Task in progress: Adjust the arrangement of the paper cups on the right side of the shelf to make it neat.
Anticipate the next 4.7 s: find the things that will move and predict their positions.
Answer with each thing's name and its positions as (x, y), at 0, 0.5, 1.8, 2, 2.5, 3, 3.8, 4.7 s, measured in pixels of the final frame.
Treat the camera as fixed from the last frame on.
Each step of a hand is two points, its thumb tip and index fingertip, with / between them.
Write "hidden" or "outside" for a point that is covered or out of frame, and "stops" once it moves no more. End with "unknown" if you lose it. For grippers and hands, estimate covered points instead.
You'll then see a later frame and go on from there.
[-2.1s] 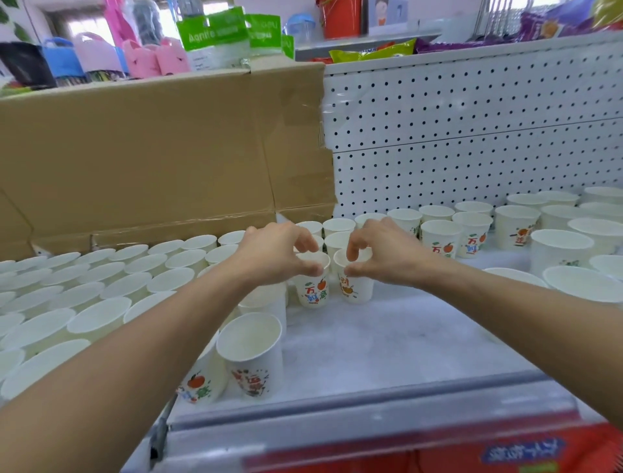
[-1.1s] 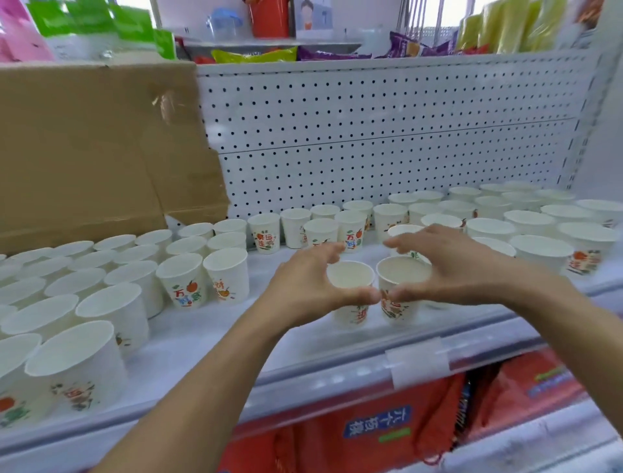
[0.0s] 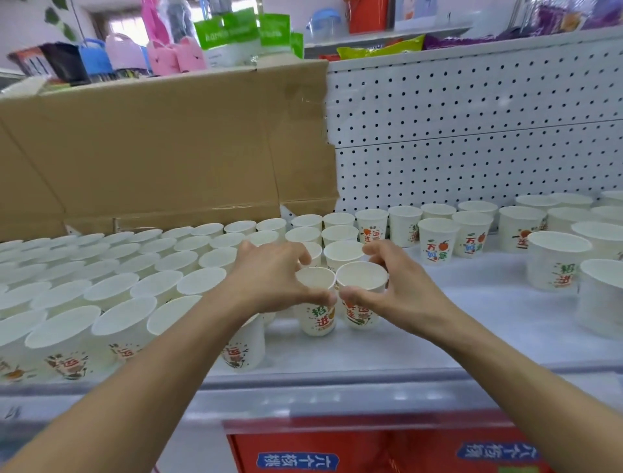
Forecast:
white printed paper cup: (315, 300) (303, 295) (301, 282) stops
white printed paper cup: (361, 294) (349, 289) (342, 273) stops
white printed paper cup: (604, 295) (604, 295) (514, 312) (428, 299) (316, 334) (299, 333) (304, 334) (300, 329)
white printed paper cup: hidden hidden (563, 308) (472, 315) (385, 325) (384, 322) (367, 324) (354, 325)
left hand: (341, 294)/(312, 257) (320, 295)/(306, 255) (544, 300)/(517, 275) (427, 309)/(416, 310) (313, 345)/(312, 334) (269, 326)/(256, 284) (334, 316)/(290, 276) (290, 325)/(295, 326)
right hand: (338, 289)/(361, 242) (332, 285)/(353, 241) (576, 302)/(578, 304) (486, 306)/(488, 308) (400, 322)/(393, 316) (360, 320)/(385, 257) (345, 324)/(373, 261) (340, 322)/(361, 268)

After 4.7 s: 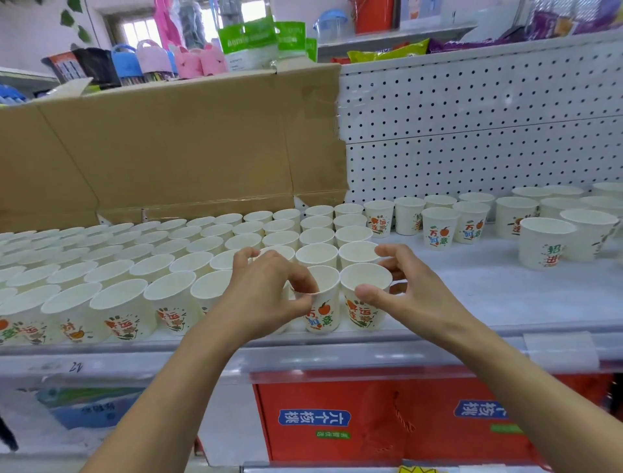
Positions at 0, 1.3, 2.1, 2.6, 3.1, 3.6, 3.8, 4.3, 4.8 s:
white printed paper cup: (319, 297) (300, 296) stops
white printed paper cup: (365, 295) (362, 256) stops
white printed paper cup: (439, 226) (439, 226) (429, 226) (394, 223) (401, 212) stops
white printed paper cup: (470, 221) (470, 221) (474, 220) (421, 223) (425, 214) stops
white printed paper cup: (440, 201) (440, 201) (440, 201) (440, 201) (440, 201) (457, 195) (469, 163) (400, 237) (396, 239)
white printed paper cup: (477, 198) (477, 198) (477, 198) (477, 198) (477, 198) (478, 205) (476, 209) (437, 226) (431, 239)
left hand: (313, 290)/(316, 292) (387, 205)/(388, 205) (432, 218)/(432, 218) (394, 221)/(394, 219) (455, 191)/(451, 187) (458, 182)/(457, 183) (462, 156)/(463, 155) (405, 226)/(404, 228) (399, 230)/(399, 230)
right hand: (356, 287)/(372, 245) (408, 209)/(424, 205) (477, 218)/(482, 216) (429, 219)/(425, 222) (479, 189)/(471, 185) (484, 200)/(482, 197) (482, 200)/(484, 202) (442, 223)/(437, 225) (435, 234)/(425, 233)

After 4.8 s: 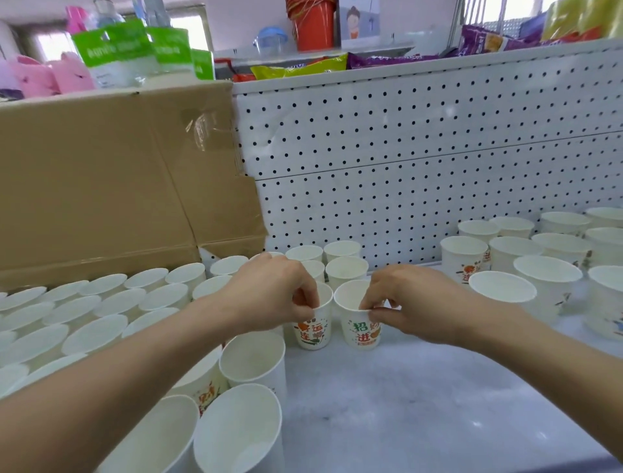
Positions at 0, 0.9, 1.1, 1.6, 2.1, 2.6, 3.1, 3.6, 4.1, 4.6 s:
white printed paper cup: (312, 318) (338, 315) (338, 315) (338, 315) hidden hidden hidden hidden hidden hidden
white printed paper cup: (502, 292) (529, 302) (510, 339) (413, 383) (348, 378) (325, 369) (317, 355) stops
white printed paper cup: (546, 284) (568, 293) (545, 323) (502, 355) (430, 364) (386, 356) (383, 344) stops
white printed paper cup: hidden outside outside outside outside outside outside outside outside (596, 390)
left hand: (316, 306)/(317, 302) (537, 301)/(529, 293) (512, 333)/(509, 320) (452, 388)/(420, 321) (381, 375)/(354, 311) (361, 367)/(333, 311) (509, 364)/(488, 309) outside outside outside/(544, 310)
right hand: (363, 309)/(352, 305) (560, 278)/(584, 292) (516, 300)/(528, 312) (481, 381)/(454, 290) (420, 380)/(410, 294) (370, 373)/(388, 285) (488, 367)/(506, 287) outside outside outside

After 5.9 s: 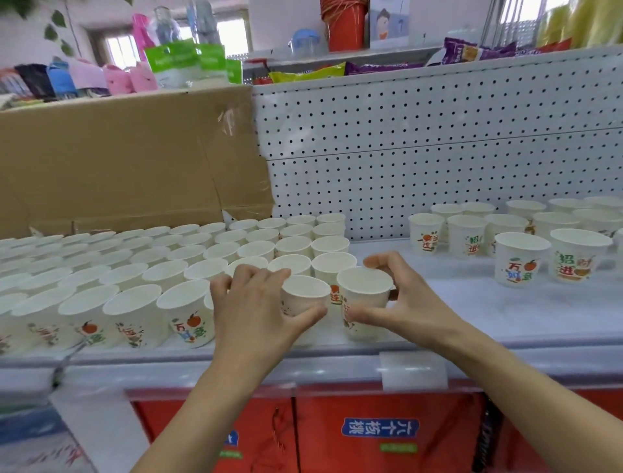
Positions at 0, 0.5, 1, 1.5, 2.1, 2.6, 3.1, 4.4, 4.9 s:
white printed paper cup: (305, 304) (296, 311) (290, 310) (284, 312) (283, 309) hidden hidden hidden hidden
white printed paper cup: (364, 301) (347, 308) (347, 308) (338, 307) (303, 318) (303, 318) (303, 318) hidden hidden
white printed paper cup: (425, 233) (425, 233) (425, 233) (425, 233) (425, 233) (415, 228) (372, 225) (370, 212) (370, 212)
white printed paper cup: (466, 235) (466, 235) (466, 235) (466, 235) (466, 235) (451, 232) (406, 219) (408, 208) (408, 208)
left hand: (330, 303)/(295, 273) (299, 305)/(303, 297) (294, 311)/(294, 298) (299, 313)/(297, 302) (411, 228)/(412, 219) (412, 226)/(407, 224) (362, 220)/(364, 223) (468, 206)/(439, 202) (465, 208)/(444, 194)
right hand: (348, 312)/(363, 264) (354, 311)/(360, 308) (331, 314)/(338, 308) (341, 311)/(335, 310) (470, 228)/(462, 224) (461, 229)/(463, 231) (406, 217)/(415, 220) (465, 203)/(472, 189) (467, 206)/(474, 192)

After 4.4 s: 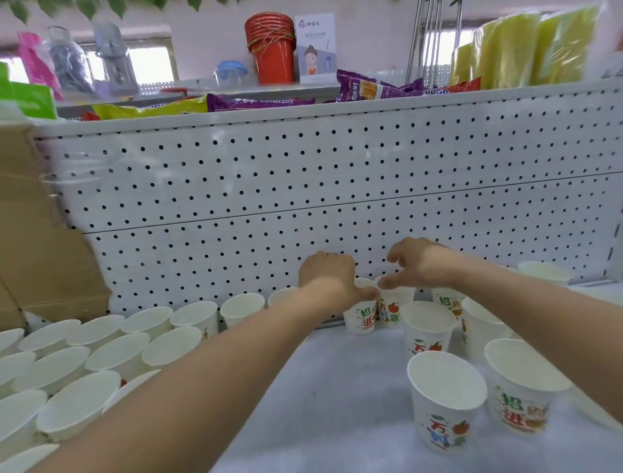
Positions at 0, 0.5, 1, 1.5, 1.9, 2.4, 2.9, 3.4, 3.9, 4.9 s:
white printed paper cup: (361, 307) (356, 301) (241, 364) (229, 359) stops
white printed paper cup: (394, 301) (399, 294) (292, 352) (278, 355) (282, 359) (287, 357) (281, 329) stops
white printed paper cup: (446, 400) (446, 400) (446, 400) (446, 400) (446, 400) (446, 400) (449, 412) (288, 397) (216, 418) (224, 408)
white printed paper cup: (524, 384) (524, 384) (524, 384) (524, 384) (524, 384) (524, 384) (522, 390) (408, 414) (282, 406) (284, 373)
white printed paper cup: (428, 327) (428, 327) (428, 327) (428, 327) (428, 327) (428, 327) (428, 327) (428, 327) (428, 327) (434, 341)
white printed paper cup: (485, 327) (485, 327) (485, 327) (485, 327) (485, 327) (485, 327) (485, 327) (485, 327) (485, 327) (497, 334)
left hand: (380, 290)/(346, 281) (375, 296)/(350, 272) (262, 358)/(248, 303) (241, 360)/(238, 306) (291, 325)/(294, 290) (290, 348)/(293, 335) (498, 398)/(424, 351) (315, 394)/(298, 333) (236, 420)/(229, 347) (466, 332)/(413, 281)
right hand: (377, 284)/(388, 259) (380, 289)/(390, 263) (272, 340)/(298, 304) (263, 344)/(294, 302) (342, 298)/(340, 285) (422, 325)/(411, 309) (505, 395)/(477, 304) (386, 427)/(378, 335) (244, 420)/(270, 338) (477, 325)/(474, 264)

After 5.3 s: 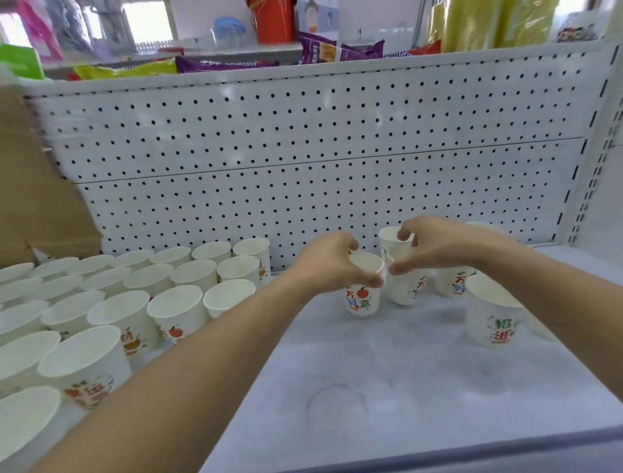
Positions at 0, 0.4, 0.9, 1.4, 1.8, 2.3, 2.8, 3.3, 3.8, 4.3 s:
white printed paper cup: (363, 284) (198, 335) (154, 370) (150, 359) (150, 359) (150, 359) (150, 359) (150, 359) (150, 359) hidden
white printed paper cup: (406, 278) (295, 341) (207, 368) (213, 350) (213, 350) (213, 350) (213, 350) (213, 350) (213, 350) hidden
white printed paper cup: (494, 310) (494, 310) (494, 310) (494, 310) (494, 310) (507, 319) (387, 370) (102, 449) (56, 472) hidden
white printed paper cup: (541, 324) (541, 324) (541, 324) (541, 324) (541, 324) (560, 309) (469, 348) (190, 438) (159, 445) hidden
left hand: (384, 280)/(358, 244) (213, 345)/(206, 281) (169, 377)/(164, 313) (184, 356)/(168, 291) (450, 357)/(415, 285) (544, 317)/(491, 264) (418, 373)/(372, 297) (143, 447)/(128, 347) outside/(123, 353) (380, 262)/(377, 234)
right hand: (387, 270)/(399, 236) (253, 327)/(293, 281) (150, 381)/(219, 328) (179, 366)/(224, 294) (475, 301)/(484, 260) (550, 315)/(555, 262) (441, 342)/(451, 276) (153, 441)/(209, 333) (128, 455)/(200, 328) (427, 224)/(421, 229)

